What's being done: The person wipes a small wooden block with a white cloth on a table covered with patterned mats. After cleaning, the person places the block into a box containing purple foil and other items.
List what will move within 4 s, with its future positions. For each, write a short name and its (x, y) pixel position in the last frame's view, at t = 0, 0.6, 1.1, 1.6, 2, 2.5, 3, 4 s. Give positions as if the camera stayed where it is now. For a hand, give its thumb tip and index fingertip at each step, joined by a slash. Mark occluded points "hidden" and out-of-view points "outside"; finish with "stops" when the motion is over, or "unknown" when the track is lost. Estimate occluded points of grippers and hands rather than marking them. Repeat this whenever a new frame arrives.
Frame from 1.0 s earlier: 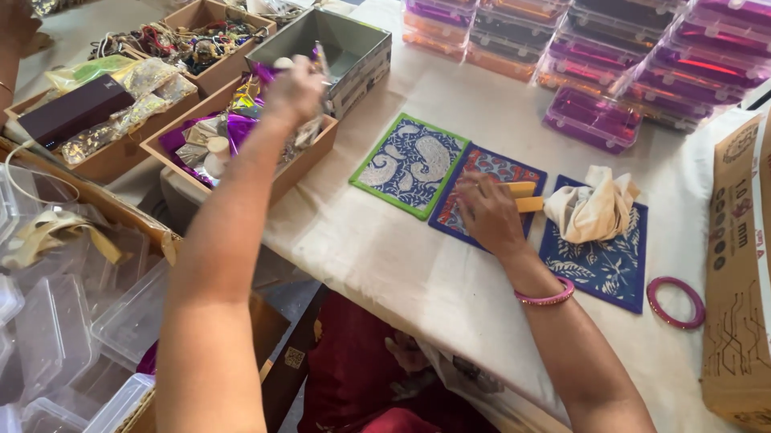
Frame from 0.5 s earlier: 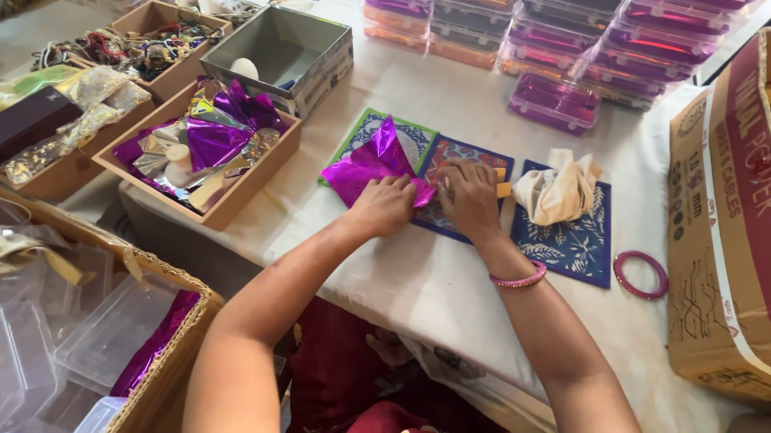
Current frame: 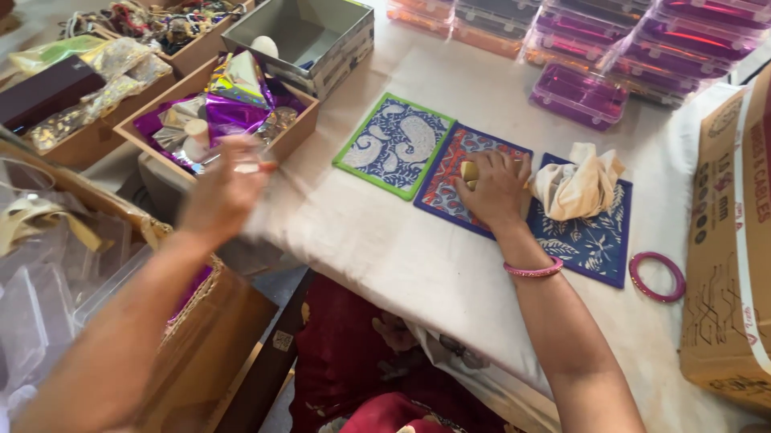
purple foil sheet: (291, 227) (188, 299) (214, 266) (145, 305) stops
folded purple and silver foil sheet: (235, 115) (235, 115) (235, 115) (235, 115) (252, 110) (259, 104) (287, 99) (288, 101)
left hand: (261, 174)/(250, 147) (213, 308)/(222, 297) (233, 281)/(238, 279) (184, 149)/(165, 147) (271, 142)/(261, 138) (264, 131)/(264, 125) (280, 119)/(273, 90) (285, 116)/(283, 106)
right hand: (455, 181)/(469, 156) (457, 178)/(468, 156) (459, 178)/(470, 156) (460, 176)/(471, 158) (399, 167)/(397, 162) (285, 109)/(278, 102) (304, 90)/(310, 76) (290, 83)/(295, 76)

